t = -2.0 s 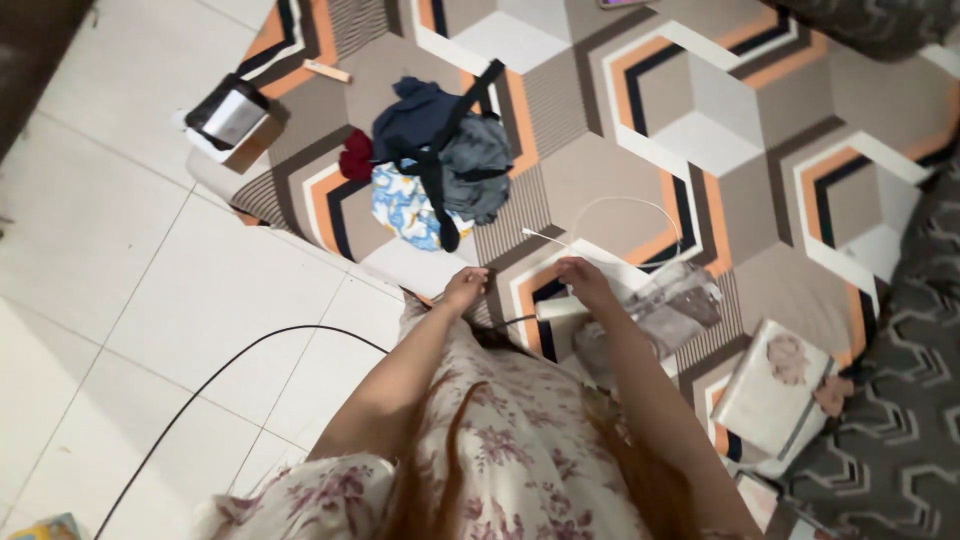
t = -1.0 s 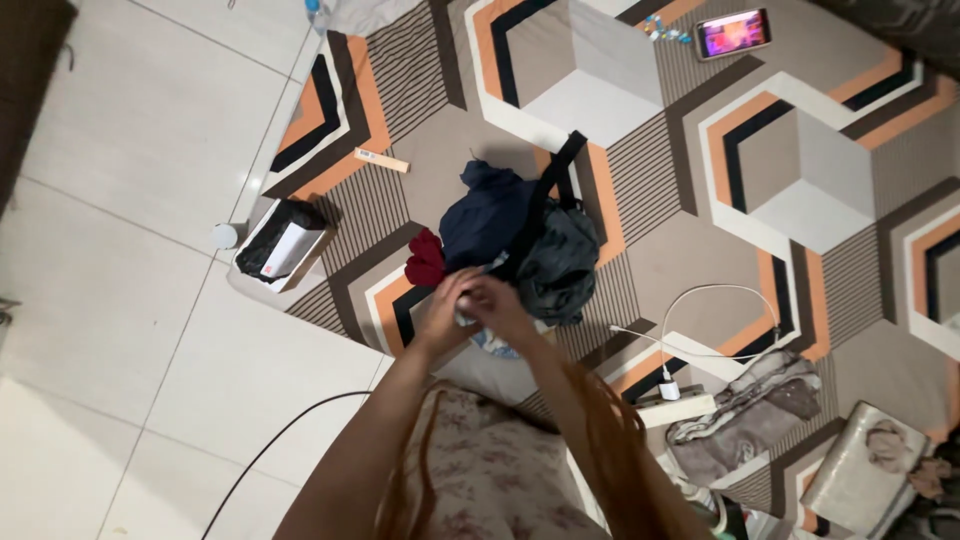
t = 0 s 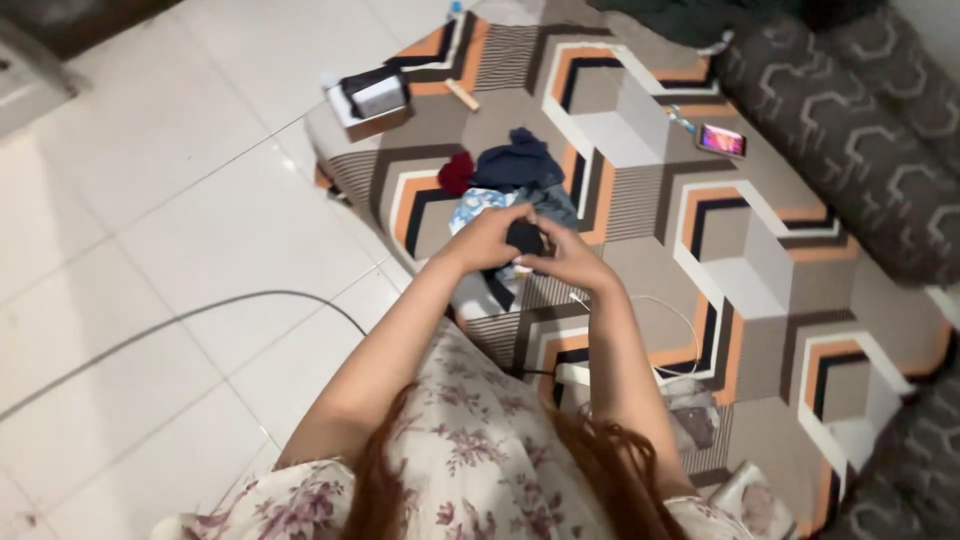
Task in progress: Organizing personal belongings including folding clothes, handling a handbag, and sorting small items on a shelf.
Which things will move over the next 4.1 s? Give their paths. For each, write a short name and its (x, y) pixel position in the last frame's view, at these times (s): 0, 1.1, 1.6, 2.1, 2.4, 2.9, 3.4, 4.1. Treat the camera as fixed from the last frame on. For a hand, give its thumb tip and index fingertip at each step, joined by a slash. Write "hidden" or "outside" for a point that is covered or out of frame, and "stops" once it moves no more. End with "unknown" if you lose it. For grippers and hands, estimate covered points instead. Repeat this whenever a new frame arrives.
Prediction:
black fabric belt: (523, 240) (481, 196) (480, 205) (457, 261) (452, 234) (464, 214) (449, 185) (423, 167)
left hand: (517, 245)/(525, 219) (383, 191)/(410, 174) (372, 181)/(374, 144) (434, 190)/(462, 189) (410, 185)/(418, 203) (392, 195)/(404, 195) (376, 193)/(395, 206) (290, 158)/(296, 187)
right hand: (529, 256)/(533, 215) (545, 208)/(529, 214) (549, 230)/(564, 218) (448, 217)/(440, 210) (461, 192)/(452, 202) (477, 176)/(463, 164) (555, 164)/(544, 137) (509, 185)/(541, 145)

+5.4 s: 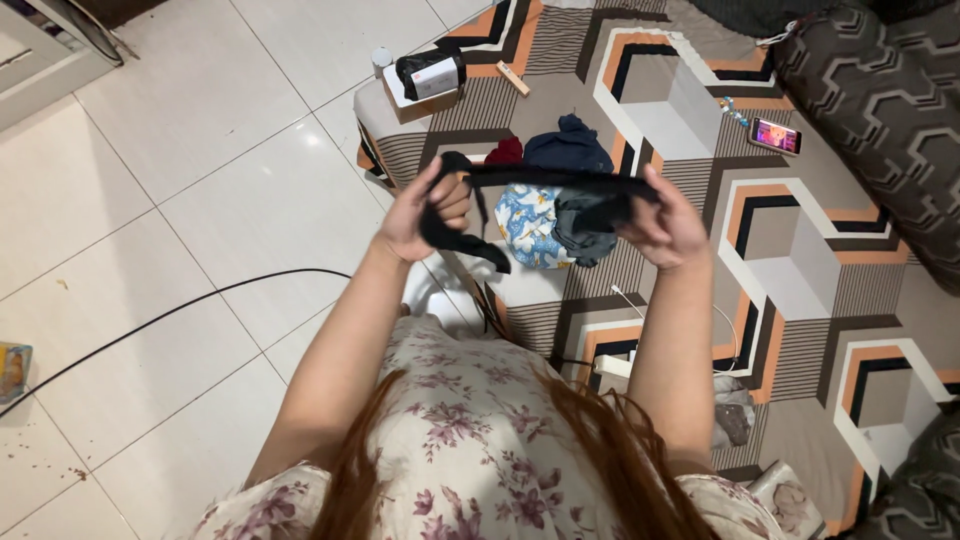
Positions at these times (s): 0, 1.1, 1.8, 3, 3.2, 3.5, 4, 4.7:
black fabric belt: (533, 177) (542, 240) (378, 258) outside outside outside hidden hidden
left hand: (438, 156)/(430, 201) (520, 235)/(530, 226) (291, 318)/(320, 330) outside outside outside unknown
right hand: (650, 168)/(641, 216) (575, 176)/(530, 179) (479, 192)/(458, 197) outside outside outside unknown

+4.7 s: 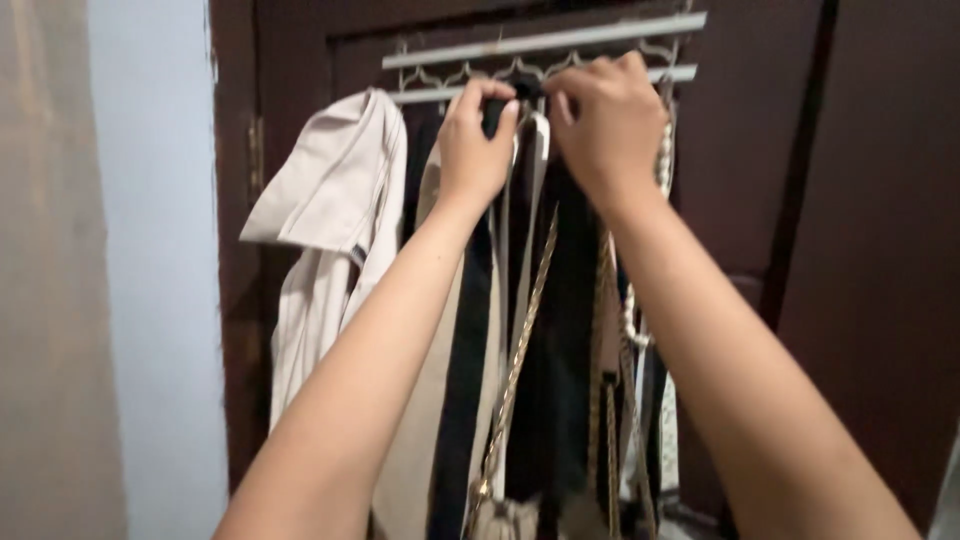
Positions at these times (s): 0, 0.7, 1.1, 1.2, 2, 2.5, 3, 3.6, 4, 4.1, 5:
black fabric belt: (477, 285) (463, 374) outside outside hidden hidden hidden hidden hidden hidden hidden
left hand: (514, 100)/(505, 91) (529, 178)/(515, 156) (578, 277)/(558, 243) (591, 336)/(588, 303) unknown
right hand: (558, 86)/(552, 79) (546, 162)/(548, 141) (627, 286)/(633, 263) (647, 357)/(651, 324) unknown

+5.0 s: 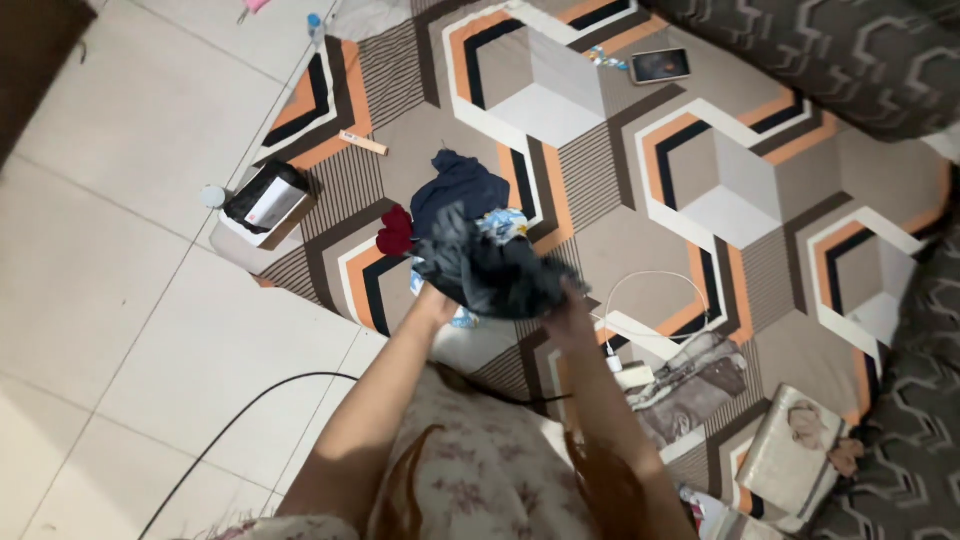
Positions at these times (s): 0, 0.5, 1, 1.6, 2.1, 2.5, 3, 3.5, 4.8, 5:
dark gray tie-dye garment: (492, 267) (565, 275) (535, 312) (564, 261) (556, 253) (533, 242) (531, 248) (508, 346) (507, 258) (503, 241)
left hand: (454, 244)/(475, 237) (490, 274)/(468, 236) (577, 271)/(592, 224) (523, 228)/(532, 213) (470, 140)/(478, 140) (414, 119)/(431, 118) (371, 131)/(376, 139) (540, 305)/(550, 266) (421, 186)/(409, 179) (404, 165)/(394, 154)
right hand: (570, 278)/(552, 269) (590, 285)/(593, 262) (569, 292)/(579, 267) (634, 246)/(634, 221) (697, 245)/(695, 233) (726, 248)/(719, 238) (733, 245)/(722, 233) (551, 289)/(538, 277) (673, 216)/(658, 209) (661, 205)/(644, 206)

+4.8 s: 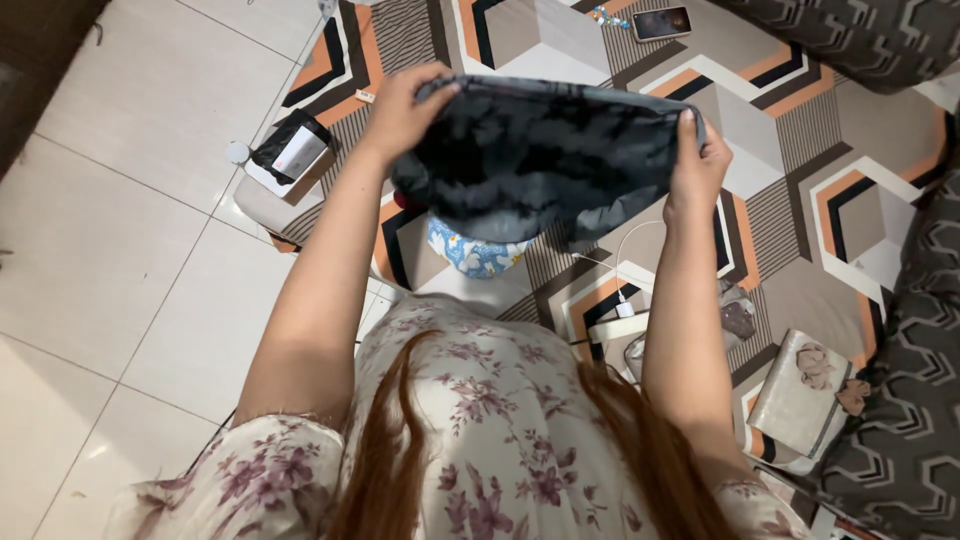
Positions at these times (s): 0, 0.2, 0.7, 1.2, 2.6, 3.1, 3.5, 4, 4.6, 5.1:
dark gray tie-dye garment: (540, 158) (536, 141) (538, 120) (483, 166) (302, 142) (319, 231) (360, 184) (376, 179) (425, 194) (422, 259)
navy blue garment: (465, 139) (465, 139) (465, 139) (465, 139) (465, 139) (465, 139) (469, 169) (467, 131) (360, 212) hidden
blue and white floral garment: (477, 252) (477, 252) (477, 252) (477, 252) (579, 171) (483, 216) stops
left hand: (460, 96)/(448, 90) (446, 73)/(437, 63) (456, 68)/(447, 49) (444, 116)/(433, 108) (219, 132)/(239, 113) (243, 235)/(258, 213) (321, 191)/(333, 186) (371, 170)/(376, 172) (417, 235)/(407, 201) (393, 247)/(420, 260)
right hand: (689, 114)/(674, 112) (676, 106)/(660, 112) (672, 80)/(664, 79) (508, 158)/(492, 140) (622, 162)/(620, 166) (466, 173)/(470, 151) (478, 204)/(485, 187) (484, 130)/(481, 109) (443, 141)/(437, 136) (506, 227)/(516, 230)

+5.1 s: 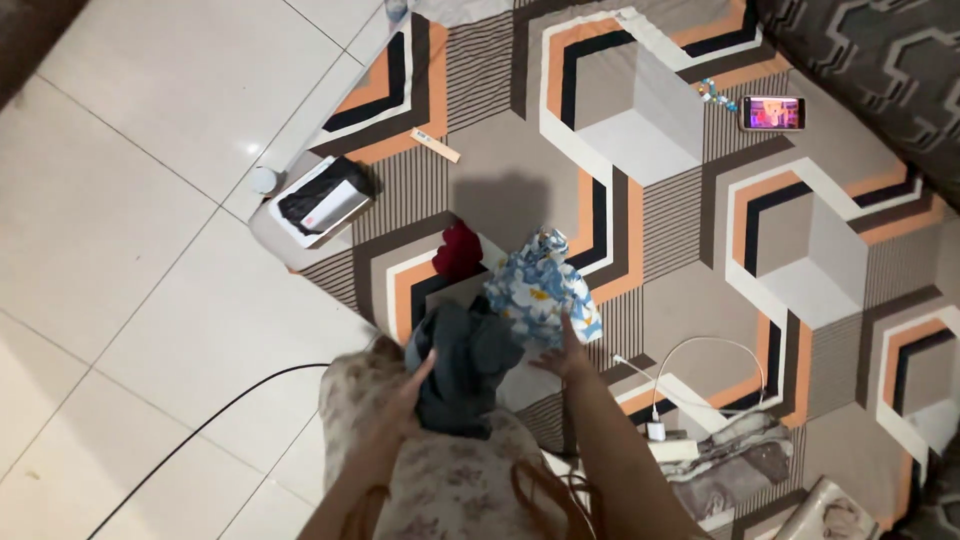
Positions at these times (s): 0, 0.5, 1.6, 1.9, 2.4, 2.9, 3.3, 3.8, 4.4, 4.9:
dark gray tie-dye garment: (462, 364) (470, 328) outside outside outside outside outside outside outside outside
blue and white floral garment: (540, 293) (554, 251) (61, 285) outside outside outside outside outside outside outside
left hand: (433, 352)/(457, 358) (441, 331)/(468, 327) outside outside outside outside outside outside outside outside
right hand: (556, 322)/(562, 316) (560, 266)/(552, 246) (85, 283)/(69, 227) outside outside outside outside outside outside outside

